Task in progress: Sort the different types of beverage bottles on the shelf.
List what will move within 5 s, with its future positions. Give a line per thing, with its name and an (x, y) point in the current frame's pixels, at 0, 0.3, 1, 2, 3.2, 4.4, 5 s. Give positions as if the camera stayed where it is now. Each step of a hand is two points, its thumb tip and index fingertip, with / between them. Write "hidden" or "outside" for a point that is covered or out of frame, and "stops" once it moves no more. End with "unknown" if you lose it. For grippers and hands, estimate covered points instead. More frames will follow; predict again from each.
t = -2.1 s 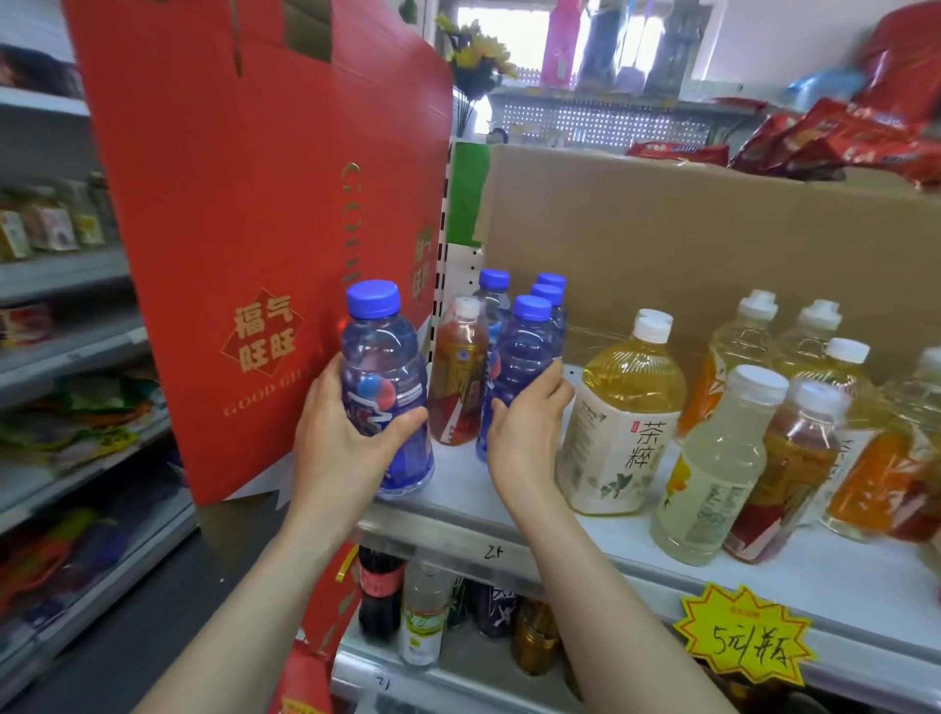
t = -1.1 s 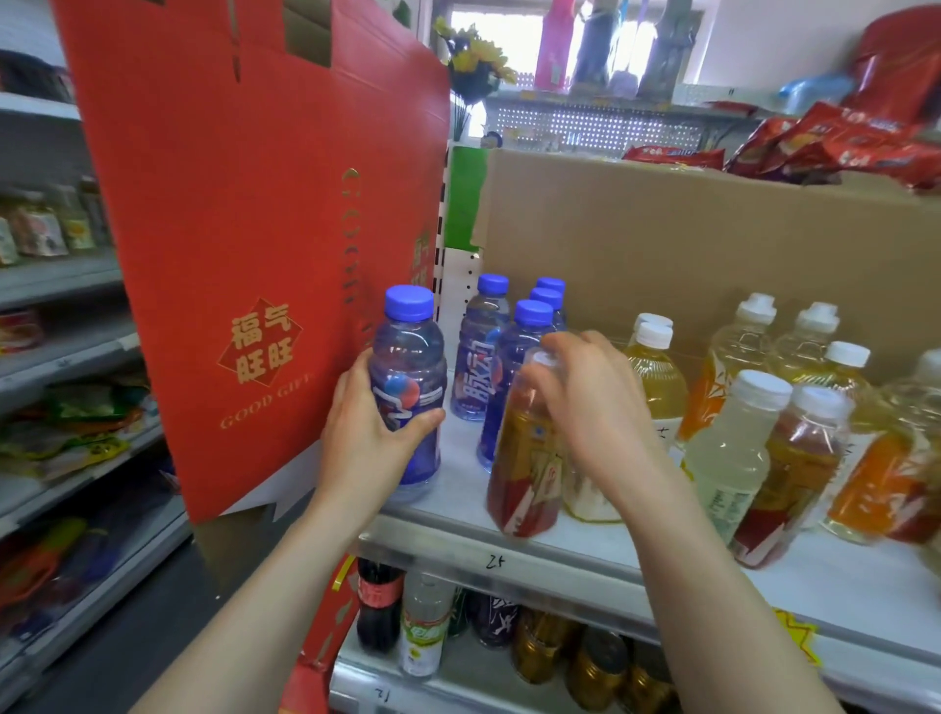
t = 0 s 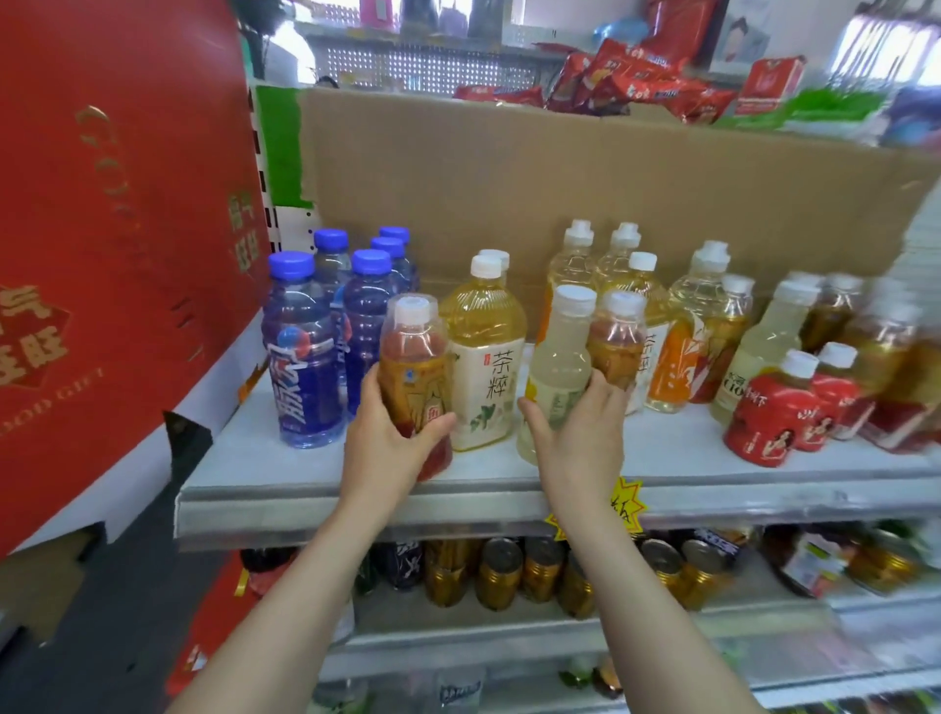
gold and red energy drink bottle: (416, 386) (398, 349) outside outside outside outside outside
pale yellow C100 lemon drink bottle: (557, 371) (586, 364) outside outside outside outside outside
left hand: (456, 414)/(392, 358) (438, 369)/(386, 318) outside outside outside outside outside
right hand: (522, 401)/(589, 371) (547, 389)/(607, 356) outside outside outside outside outside

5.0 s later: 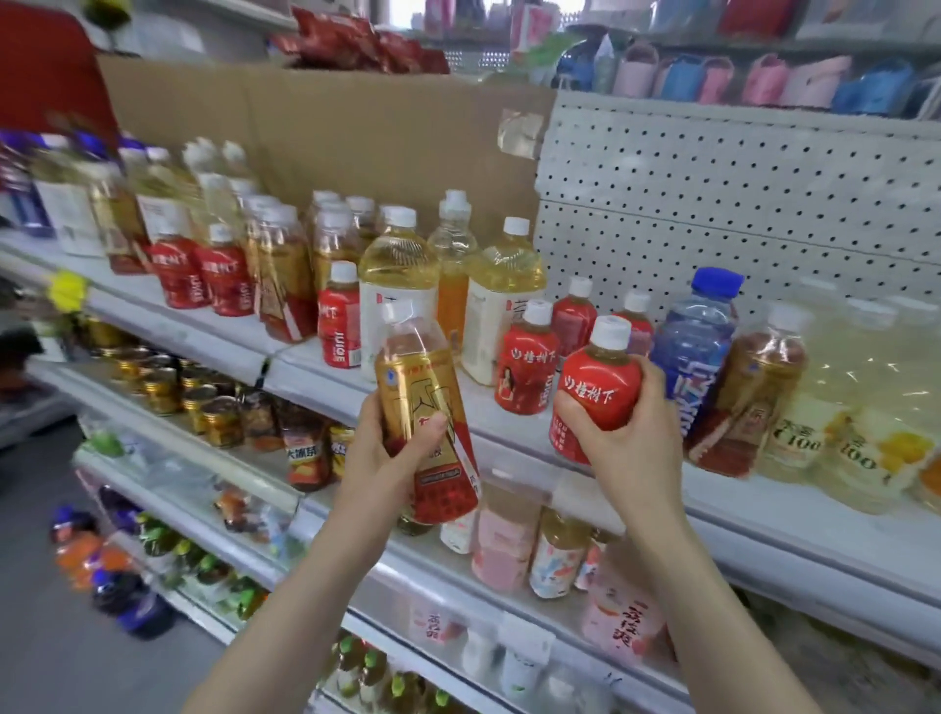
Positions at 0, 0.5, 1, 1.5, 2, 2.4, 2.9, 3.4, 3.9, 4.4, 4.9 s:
gold and red energy drink bottle: (426, 415) (330, 378) (316, 365) (360, 371) (358, 369) (243, 331) (243, 259) (255, 260) (252, 268) stops
small red hawthorn juice bottle: (595, 392) (570, 364) (612, 355) (599, 371) stops
blue-capped sports drink bottle: (691, 353) (691, 353) (691, 353) (677, 358) (630, 353) (434, 313) (320, 299) (256, 294) (195, 272) (56, 219) outside
small red hawthorn juice bottle: (178, 268) (178, 268) (178, 268) (178, 268) (178, 268) (178, 268) (178, 268) (178, 268) (167, 264) outside outside
left hand: (448, 417)/(421, 384) (331, 377)/(334, 347) (316, 361)/(317, 332) (354, 377)/(361, 334) (355, 365)/(356, 333) (245, 331)/(236, 307) (247, 263)/(228, 232) (246, 285)/(219, 235) (172, 260)/(154, 236) outside outside
right hand: (555, 399)/(622, 355) (524, 365)/(594, 309) (560, 385)/(578, 336) (642, 331)/(734, 289) (585, 319)/(659, 284) (392, 257)/(446, 217) (275, 238)/(334, 208) (209, 235)/(256, 207) (136, 215)/(192, 192) outside/(34, 148) outside

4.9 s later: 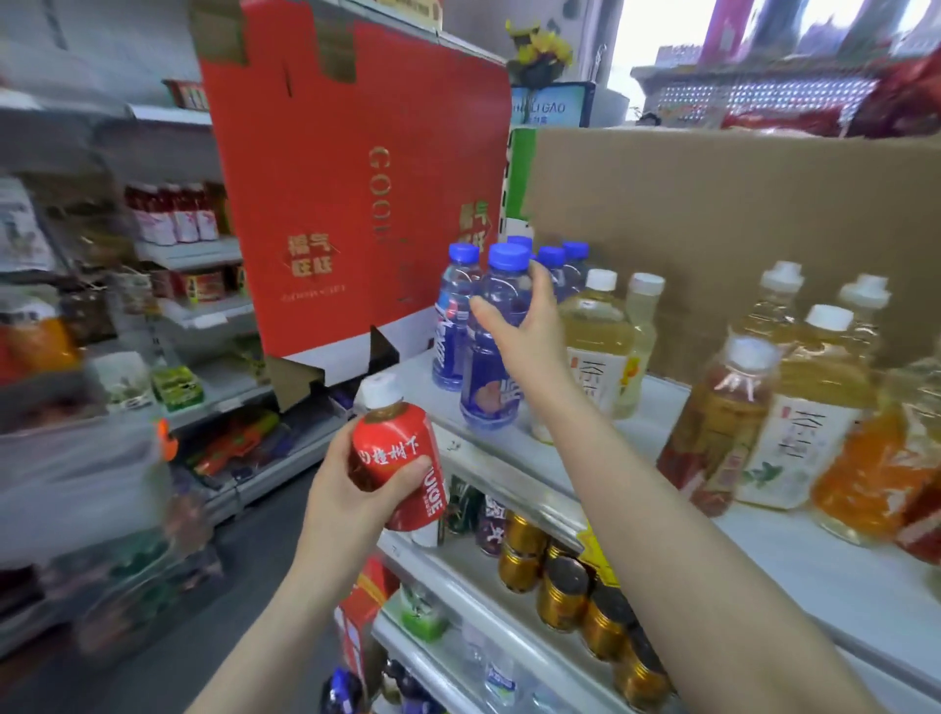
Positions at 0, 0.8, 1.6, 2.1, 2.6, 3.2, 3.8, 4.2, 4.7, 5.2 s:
small red hawthorn juice bottle: (398, 456) (425, 422) (464, 422) (807, 644) hidden hidden hidden hidden hidden hidden
large green tea bottle with white label: (591, 353) (591, 353) (619, 376) outside hidden hidden hidden hidden hidden hidden
left hand: (428, 468)/(389, 415) (444, 434)/(419, 391) (481, 421)/(457, 386) (849, 653)/(801, 580) unknown
right hand: (474, 298)/(519, 256) (555, 341)/(640, 319) (596, 362)/(657, 348) outside unknown

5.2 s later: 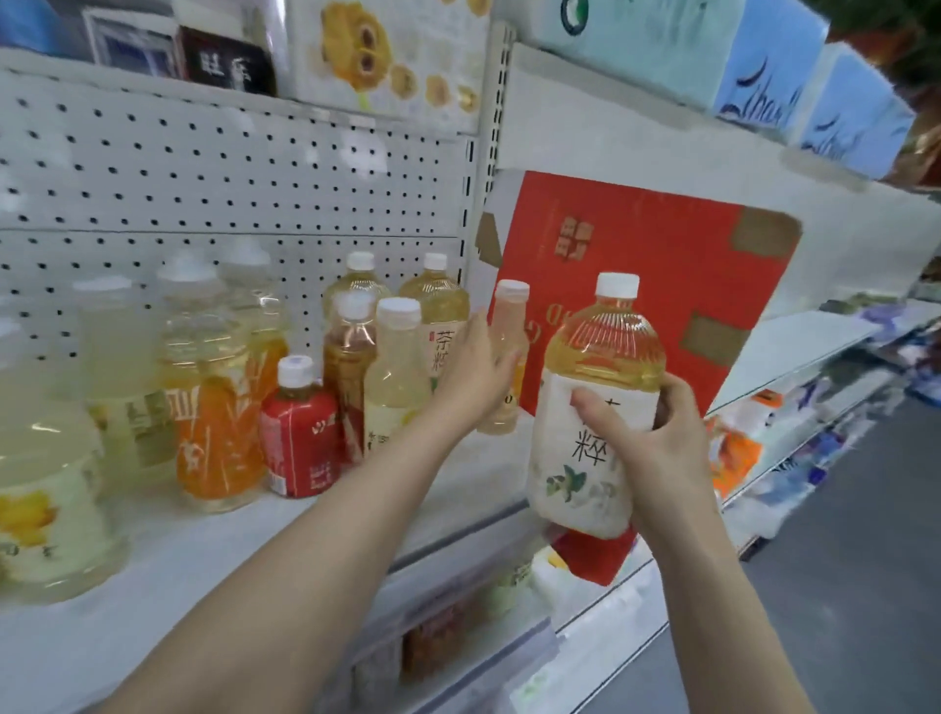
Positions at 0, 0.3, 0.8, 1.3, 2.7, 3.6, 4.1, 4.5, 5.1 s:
large green tea bottle with white label: (595, 409) (604, 373) (525, 366) (488, 358) hidden hidden (429, 386) stops
pale yellow C100 lemon drink bottle: (504, 358) (506, 358) (440, 400) (300, 447) hidden hidden outside outside outside
pale yellow C100 lemon drink bottle: (396, 380) (396, 380) (396, 380) (396, 380) hidden outside outside outside outside
left hand: (521, 345)/(491, 308) (548, 343)/(526, 336) (486, 390)/(445, 331) (362, 439)/(294, 377) unknown
right hand: (571, 399)/(626, 371) (578, 371)/(616, 338) (508, 349)/(534, 330) (473, 359)/(517, 319) unknown

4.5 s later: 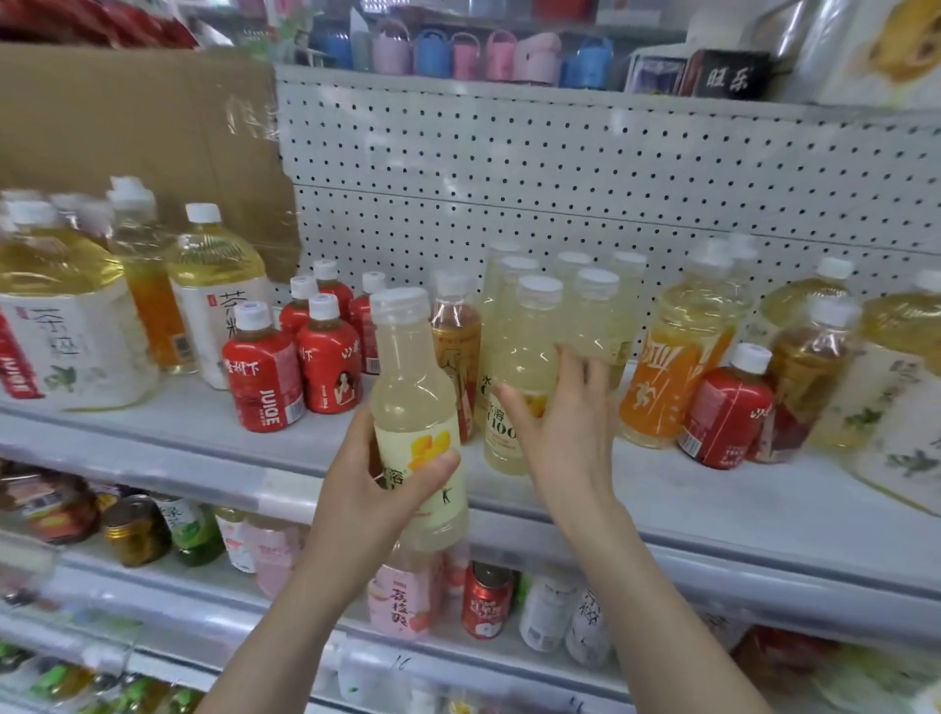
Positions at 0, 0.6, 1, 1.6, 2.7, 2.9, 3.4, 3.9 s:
pale yellow C100 lemon drink bottle: (416, 421) (458, 418) (575, 393) (558, 364) (574, 362) (574, 362) hidden hidden
pale yellow C100 lemon drink bottle: (523, 377) (503, 352) (503, 352) (503, 352) hidden hidden hidden hidden
gold and red energy drink bottle: (456, 350) (456, 350) (447, 358) (444, 375) (534, 401) (506, 394) (152, 482) outside
gold and red energy drink bottle: (801, 380) (801, 380) (801, 380) (801, 380) (870, 413) (767, 421) (295, 452) outside
left hand: (457, 466)/(415, 395) (496, 473)/(472, 388) (472, 375)/(425, 316) (466, 398)/(436, 342) (569, 431)/(533, 371) (526, 418)/(502, 364) (127, 470)/(144, 443) outside
right hand: (499, 382)/(559, 339) (434, 395)/(469, 377) (552, 366)/(597, 345) (531, 342)/(600, 318) (886, 364)/(891, 363) (776, 371)/(759, 360) (261, 414)/(325, 381) outside

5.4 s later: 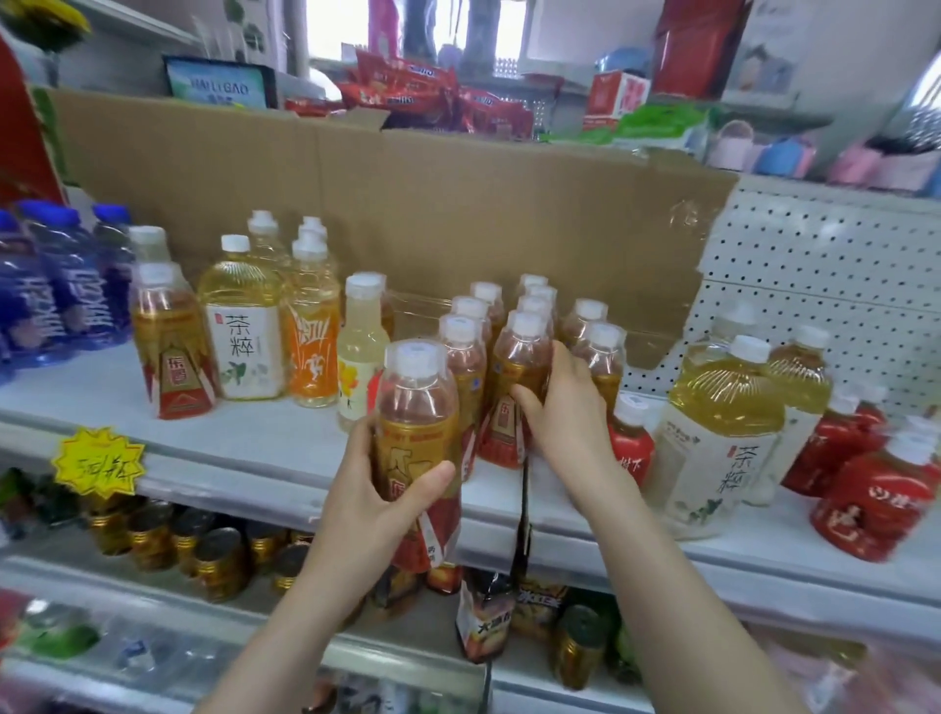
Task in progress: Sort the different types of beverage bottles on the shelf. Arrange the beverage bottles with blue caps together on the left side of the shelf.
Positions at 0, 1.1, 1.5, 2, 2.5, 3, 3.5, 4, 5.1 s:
small red hawthorn juice bottle: (873, 498) (873, 498) (873, 498) (873, 498) (873, 498) (873, 498) (873, 498) (873, 498) outside
gold and red energy drink bottle: (416, 456) (511, 421) (514, 416) (514, 416) (514, 416) (514, 416) hidden hidden hidden
gold and red energy drink bottle: (515, 390) (523, 333) (523, 333) (523, 333) hidden hidden hidden hidden hidden
small red hawthorn juice bottle: (384, 400) (384, 400) (396, 402) (366, 405) (541, 515) outside outside outside (869, 494)
small red hawthorn juice bottle: (629, 442) (629, 442) (604, 456) (592, 462) (784, 577) outside outside outside outside
left hand: (452, 471)/(411, 407) (458, 408)/(428, 340) (414, 417)/(373, 366) (386, 410)/(336, 368) (569, 543)/(531, 452) outside outside outside (910, 520)/(917, 464)
right hand: (515, 379)/(552, 340) (494, 389)/(520, 348) (582, 446)/(641, 389) (547, 458)/(623, 421) (768, 553)/(840, 521) outside outside outside outside

